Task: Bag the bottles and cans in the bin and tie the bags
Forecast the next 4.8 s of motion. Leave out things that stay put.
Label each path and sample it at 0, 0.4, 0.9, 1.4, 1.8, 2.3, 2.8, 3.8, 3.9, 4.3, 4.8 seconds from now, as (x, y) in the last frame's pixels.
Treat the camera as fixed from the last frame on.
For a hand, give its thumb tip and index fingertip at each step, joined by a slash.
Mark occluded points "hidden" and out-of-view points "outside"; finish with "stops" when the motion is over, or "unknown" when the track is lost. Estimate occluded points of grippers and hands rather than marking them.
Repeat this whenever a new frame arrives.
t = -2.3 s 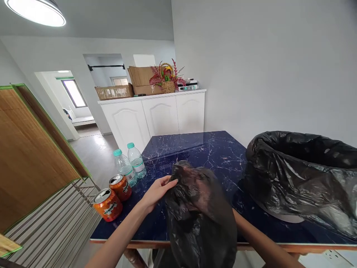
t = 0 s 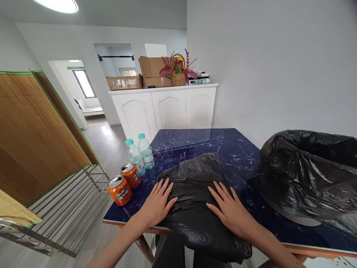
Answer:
flat black plastic bag: (198, 203) (195, 202) (210, 195) (214, 194) (194, 190) (204, 205) (210, 197) (214, 203) (214, 204) (201, 192) (207, 193)
left hand: (175, 200)/(174, 184) (167, 219)/(173, 194) (170, 210)/(170, 213) (181, 210)/(189, 193) (168, 219)/(175, 194) (167, 241)/(185, 239) (206, 221)/(212, 200) (196, 196)/(195, 196) (199, 190)/(196, 191) (194, 181)/(200, 170) (210, 201)/(211, 184)
right hand: (207, 205)/(208, 188) (230, 247)/(207, 215) (243, 181)/(237, 178) (183, 196)/(182, 177) (211, 181)/(209, 170) (174, 247)/(168, 214) (217, 181)/(226, 164) (234, 203)/(225, 199) (234, 198)/(230, 183) (207, 202)/(206, 186) (210, 205)/(207, 187)

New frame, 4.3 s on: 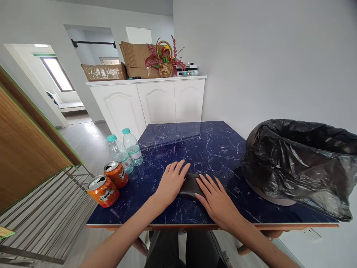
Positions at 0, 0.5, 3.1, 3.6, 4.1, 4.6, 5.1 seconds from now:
flat black plastic bag: (191, 186) (197, 186) (233, 138) (237, 151) stops
mauve plastic bin: (293, 165) (293, 165) (293, 165) (293, 165) (293, 165) (293, 165) (264, 169)
black bin liner bag: (298, 161) (298, 161) (298, 161) (298, 161) (298, 161) (298, 161) (268, 165)
left hand: (183, 176)/(189, 165) (199, 194)/(200, 178) (223, 155)/(222, 147) (190, 182)/(194, 166) (163, 196)/(167, 178) (163, 197)/(166, 181) (162, 197)/(165, 182)

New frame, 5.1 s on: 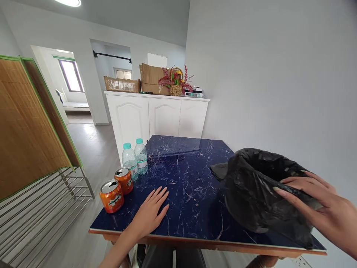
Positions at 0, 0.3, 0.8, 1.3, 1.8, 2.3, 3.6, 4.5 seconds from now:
mauve plastic bin: (263, 190) (215, 178) (200, 169) (200, 172) stops
black bin liner bag: (267, 186) (215, 174) (200, 164) (204, 162) stops
clear bottle with teal cap: (141, 157) (141, 157) (141, 157) (141, 157) (141, 157) (146, 152) (191, 151) (189, 153)
left hand: (168, 207)/(171, 193) (167, 207)/(171, 192) (168, 207)/(172, 192) (168, 208)/(172, 193) (151, 149)/(151, 144) (152, 138)/(151, 135) (199, 148)/(199, 143) (199, 151)/(196, 150)
right hand: (282, 196)/(280, 189) (222, 178)/(225, 178) (204, 178)/(226, 154) (210, 201)/(220, 182) (214, 205)/(220, 188) (213, 206)/(218, 190) stops

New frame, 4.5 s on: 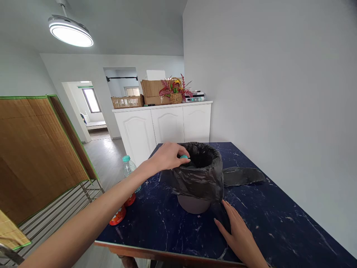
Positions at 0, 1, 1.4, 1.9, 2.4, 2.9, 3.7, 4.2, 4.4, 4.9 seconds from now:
clear bottle with teal cap: (130, 169) (132, 175) (154, 136) hidden hidden hidden hidden hidden hidden hidden
orange soda can: (130, 199) (130, 199) (130, 199) (130, 199) (128, 196) (186, 148) (192, 164) hidden hidden hidden
orange soda can: (117, 216) (117, 216) (117, 216) (117, 216) (117, 216) (117, 216) (117, 192) (191, 159) (196, 163) (196, 163)
left hand: (190, 161)/(189, 159) (135, 156)/(134, 154) (153, 125)/(153, 119) (169, 151)/(174, 147) (132, 192)/(131, 180) (183, 151)/(177, 134) (121, 193)/(118, 178) (192, 157)/(183, 142) (170, 152)/(166, 151) (169, 145)/(168, 147)
right hand: (217, 218)/(221, 200) (217, 218)/(221, 201) (217, 218)/(220, 200) (217, 219)/(221, 200) (217, 220)/(222, 201) (218, 219)/(221, 201) (218, 220)/(221, 202) (217, 219)/(220, 201) (225, 199)/(219, 191) (218, 150)/(220, 144)

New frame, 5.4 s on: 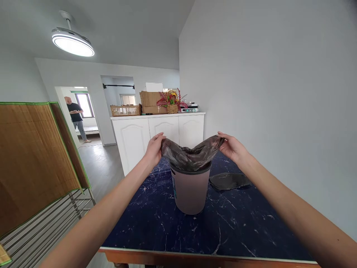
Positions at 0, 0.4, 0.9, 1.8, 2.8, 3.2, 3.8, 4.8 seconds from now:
black bin liner bag: (190, 156) (189, 139) (138, 136) (130, 213) (121, 233) (131, 227) (122, 225) (123, 225)
left hand: (168, 137)/(164, 132) (158, 108)/(151, 105) (63, 91)/(56, 90) (81, 201)/(76, 193) (136, 184)/(139, 177) (140, 206)/(145, 188) (107, 187)/(109, 193) (108, 187)/(103, 196)
right hand: (216, 136)/(219, 132) (222, 114)/(228, 110) (199, 99)/(204, 94) (207, 198)/(209, 202) (117, 216)/(127, 190) (124, 195)/(126, 199) (187, 195)/(185, 188) (167, 175)/(168, 190)

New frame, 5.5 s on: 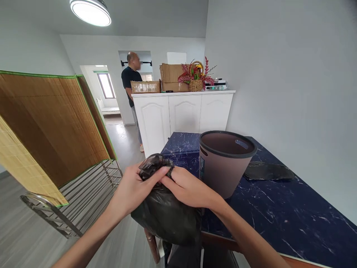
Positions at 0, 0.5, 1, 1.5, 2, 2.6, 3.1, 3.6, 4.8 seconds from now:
black bin liner bag: (167, 208) (167, 205) (167, 223) (161, 219) (160, 227) (168, 208) (169, 209) (165, 205) (165, 206)
left hand: (169, 168)/(164, 173) (158, 157)/(155, 171) (152, 183)/(170, 188) (142, 179)/(163, 182) (158, 183)/(179, 185) (162, 183)/(154, 164) (157, 180)/(154, 193) (159, 160)/(166, 163) (136, 160)/(138, 164)
right hand: (160, 177)/(163, 189) (179, 152)/(172, 157) (131, 223)/(134, 178) (169, 235)/(162, 188) unknown

